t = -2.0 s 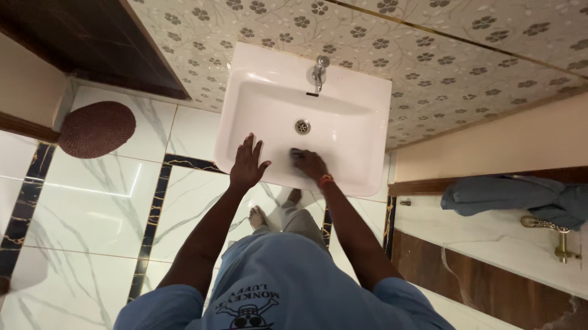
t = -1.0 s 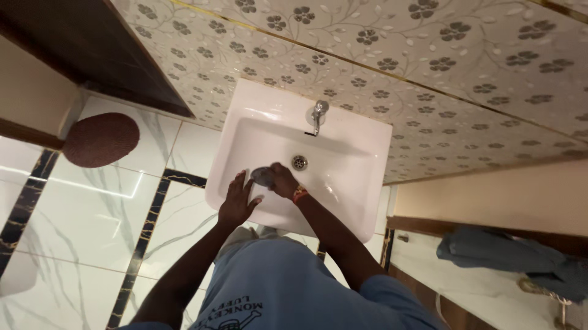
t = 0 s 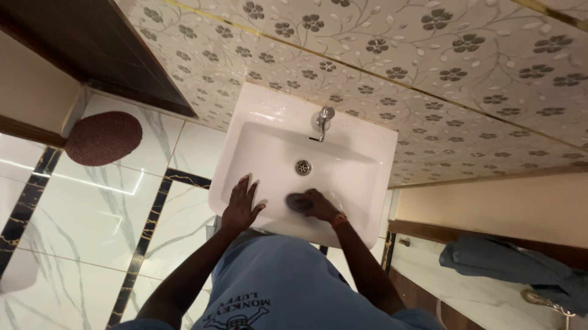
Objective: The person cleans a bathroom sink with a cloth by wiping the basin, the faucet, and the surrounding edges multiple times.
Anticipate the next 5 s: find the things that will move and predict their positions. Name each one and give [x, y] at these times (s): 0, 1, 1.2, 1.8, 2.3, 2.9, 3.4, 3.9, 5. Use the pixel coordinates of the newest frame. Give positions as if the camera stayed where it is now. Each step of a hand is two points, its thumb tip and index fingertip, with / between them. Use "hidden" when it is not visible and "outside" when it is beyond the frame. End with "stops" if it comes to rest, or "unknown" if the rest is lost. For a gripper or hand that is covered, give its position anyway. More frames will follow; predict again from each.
grey oval scrubber: [300, 203] [307, 168] [331, 189] [263, 142] [334, 196] [271, 155] [346, 175] [303, 155] [314, 159]
left hand: [265, 205]/[255, 181] [264, 206]/[252, 181] [262, 201]/[249, 175] [251, 151]/[250, 127] [251, 149]/[252, 128] [252, 149]/[253, 130] [257, 149]/[257, 129] [258, 150]/[256, 130] [258, 154]/[251, 135]
right hand: [305, 217]/[297, 198] [314, 176]/[310, 164] [331, 196]/[332, 185] [261, 152]/[272, 137] [327, 195]/[341, 189] [258, 160]/[279, 150] [333, 178]/[354, 172] [293, 165]/[304, 146] [304, 168]/[322, 155]

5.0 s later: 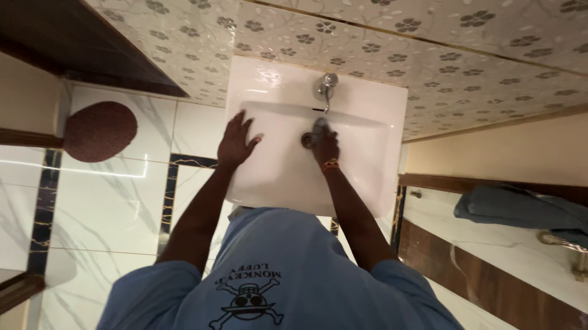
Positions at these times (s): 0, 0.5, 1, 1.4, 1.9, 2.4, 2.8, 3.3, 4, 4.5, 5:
grey oval scrubber: [320, 130] [275, 163] [300, 167] [284, 98] [228, 72] [254, 69] [277, 76] [236, 74] [244, 85] [363, 121] [357, 90]
left hand: [261, 138]/[250, 118] [258, 139]/[246, 118] [256, 141]/[246, 120] [245, 141]/[245, 128] [246, 141]/[244, 127] [246, 140]/[244, 127] [245, 140]/[244, 127] [245, 141]/[244, 129] [247, 143]/[245, 130] [251, 140]/[250, 129] [256, 139]/[254, 118]
right hand: [310, 140]/[328, 125] [279, 173]/[278, 157] [296, 176]/[302, 161] [273, 115]/[285, 100] [228, 93]/[232, 70] [245, 86]/[255, 64] [269, 92]/[277, 72] [237, 91]/[242, 70] [241, 105]/[247, 80] [346, 127]/[367, 114] [346, 103]/[364, 84]

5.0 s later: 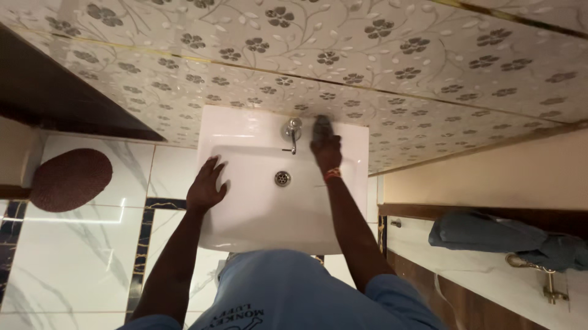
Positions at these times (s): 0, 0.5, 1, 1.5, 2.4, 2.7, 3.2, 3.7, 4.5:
grey oval scrubber: [322, 129] [322, 129] [360, 141] [351, 182] [264, 211] [305, 220] [255, 224] [307, 222] [229, 203]
left hand: [226, 181]/[222, 162] [228, 180]/[226, 162] [227, 182]/[226, 165] [226, 186]/[225, 169] [227, 218]/[222, 205] [222, 230]/[218, 217] [220, 232]/[214, 217] [223, 233]/[214, 217] [221, 232]/[211, 213]
right hand: [313, 141]/[328, 123] [313, 144]/[324, 125] [347, 154]/[361, 136] [351, 195]/[350, 178] [260, 224]/[266, 211] [299, 225]/[300, 212] [257, 225]/[250, 218] [301, 222]/[299, 214] [234, 212]/[230, 198]

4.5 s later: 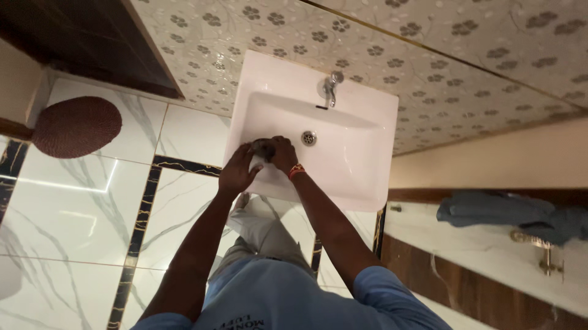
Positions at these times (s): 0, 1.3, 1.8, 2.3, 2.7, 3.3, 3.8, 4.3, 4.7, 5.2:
grey oval scrubber: [264, 148] [261, 83] [308, 100] [336, 114] [337, 122] [276, 90] [285, 99] [258, 92] [271, 131] [356, 146]
right hand: [267, 158]/[265, 144] [258, 99]/[264, 80] [299, 113]/[308, 97] [326, 124]/[337, 109] [325, 123]/[341, 120] [264, 100]/[276, 86] [276, 111]/[285, 97] [252, 104]/[262, 91] [265, 140]/[271, 128] [341, 145]/[364, 136]

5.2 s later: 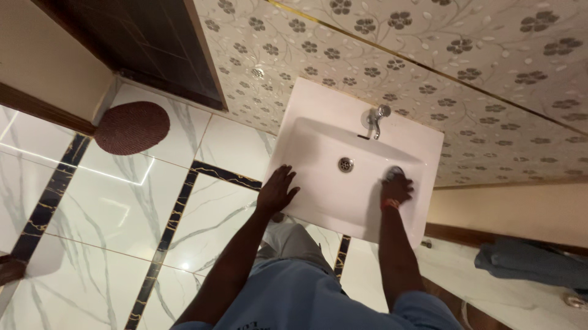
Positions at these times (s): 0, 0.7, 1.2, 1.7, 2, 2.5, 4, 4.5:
grey oval scrubber: [394, 178] [326, 193] [338, 197] [357, 205] [391, 213] [379, 179] [389, 195] [376, 191]
left hand: [297, 188]/[292, 172] [301, 192]/[291, 164] [304, 190]/[296, 164] [310, 197]/[306, 171] [351, 199]/[337, 174] [367, 205]/[349, 186] [394, 212]/[374, 206] [390, 209]/[364, 213]
right hand: [379, 176]/[404, 169] [326, 202]/[325, 190] [334, 207]/[331, 191] [354, 214]/[354, 198] [392, 226]/[388, 209] [381, 190]/[376, 174] [399, 198]/[385, 191] [389, 197]/[373, 188]

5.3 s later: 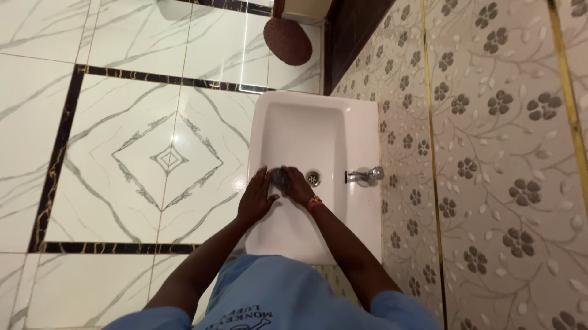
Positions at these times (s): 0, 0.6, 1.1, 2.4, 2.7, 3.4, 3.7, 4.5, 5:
grey oval scrubber: [281, 180] [286, 97] [327, 98] [283, 130] [311, 129] [306, 128] [294, 147] [286, 143] [304, 126]
right hand: [283, 192]/[282, 166] [282, 114]/[289, 90] [316, 107]/[333, 93] [278, 144]/[285, 121] [298, 134]/[319, 124] [300, 143]/[306, 120] [289, 164]/[292, 140] [285, 154]/[283, 134] [296, 138]/[307, 117]

